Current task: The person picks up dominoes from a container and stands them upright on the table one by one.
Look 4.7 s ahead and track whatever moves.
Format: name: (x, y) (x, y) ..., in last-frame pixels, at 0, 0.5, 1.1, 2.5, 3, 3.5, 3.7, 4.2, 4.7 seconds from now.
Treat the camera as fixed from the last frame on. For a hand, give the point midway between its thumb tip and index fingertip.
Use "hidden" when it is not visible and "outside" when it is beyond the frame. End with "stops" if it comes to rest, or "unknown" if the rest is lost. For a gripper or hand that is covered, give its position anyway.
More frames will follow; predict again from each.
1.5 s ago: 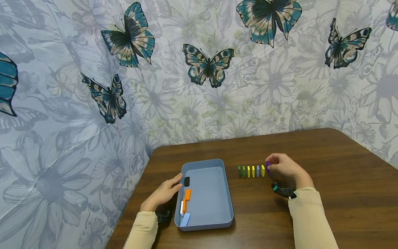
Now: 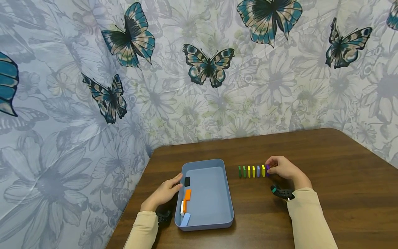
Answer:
right hand: (268, 170) (269, 170) (267, 162) (221, 169) (201, 178) (192, 188) (191, 190) (191, 193) (189, 197)

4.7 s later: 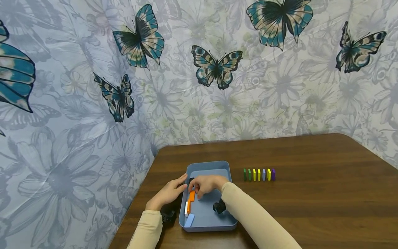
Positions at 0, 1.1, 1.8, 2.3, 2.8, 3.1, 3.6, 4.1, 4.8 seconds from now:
orange domino: (192, 196) (195, 198) (196, 192) (199, 187) (204, 185) (210, 182) (219, 179) (240, 170) (244, 176)
right hand: (193, 197) (197, 199) (199, 194) (201, 188) (206, 185) (212, 181) (221, 178) (240, 168) (245, 174)

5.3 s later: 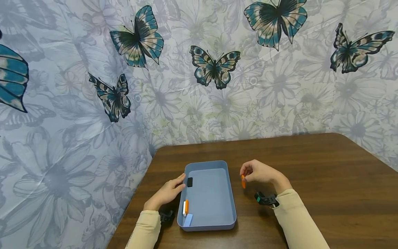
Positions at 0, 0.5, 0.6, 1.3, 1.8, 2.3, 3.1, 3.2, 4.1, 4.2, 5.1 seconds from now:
right hand: (243, 180) (242, 184) (242, 184) (243, 186) (243, 183) (228, 178) (188, 190) (186, 192) (184, 202) (185, 203) (190, 204)

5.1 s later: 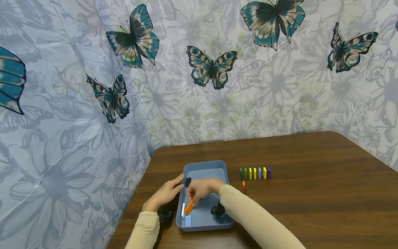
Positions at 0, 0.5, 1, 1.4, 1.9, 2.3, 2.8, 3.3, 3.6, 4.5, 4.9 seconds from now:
orange domino: (189, 207) (192, 201) (193, 199) (194, 195) (199, 191) (208, 188) (217, 182) (232, 180) (240, 178) (249, 185) (249, 187)
right hand: (191, 206) (193, 200) (194, 197) (195, 195) (201, 190) (210, 189) (217, 181) (231, 177) (240, 177) (249, 184) (249, 187)

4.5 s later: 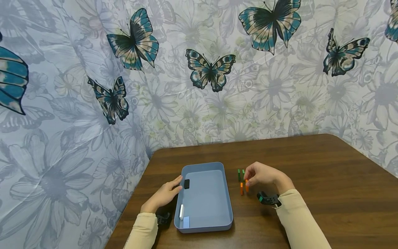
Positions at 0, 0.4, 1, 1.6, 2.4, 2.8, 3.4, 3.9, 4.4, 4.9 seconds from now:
right hand: (247, 185) (247, 188) (247, 189) (248, 183) (210, 186) (189, 193) (182, 201) (182, 210) (182, 214) (183, 216)

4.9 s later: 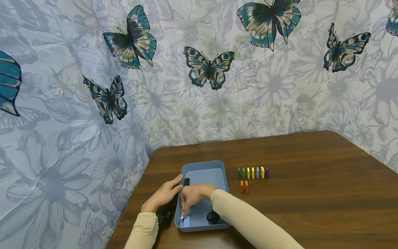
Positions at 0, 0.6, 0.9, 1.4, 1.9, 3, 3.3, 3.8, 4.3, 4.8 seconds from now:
white domino: (182, 214) (183, 215) (182, 216) (183, 212) (186, 202) (203, 188) (208, 186) (222, 179) (238, 174) (246, 173)
right hand: (183, 215) (183, 213) (183, 212) (183, 208) (187, 200) (204, 187) (209, 184) (223, 177) (239, 173) (247, 172)

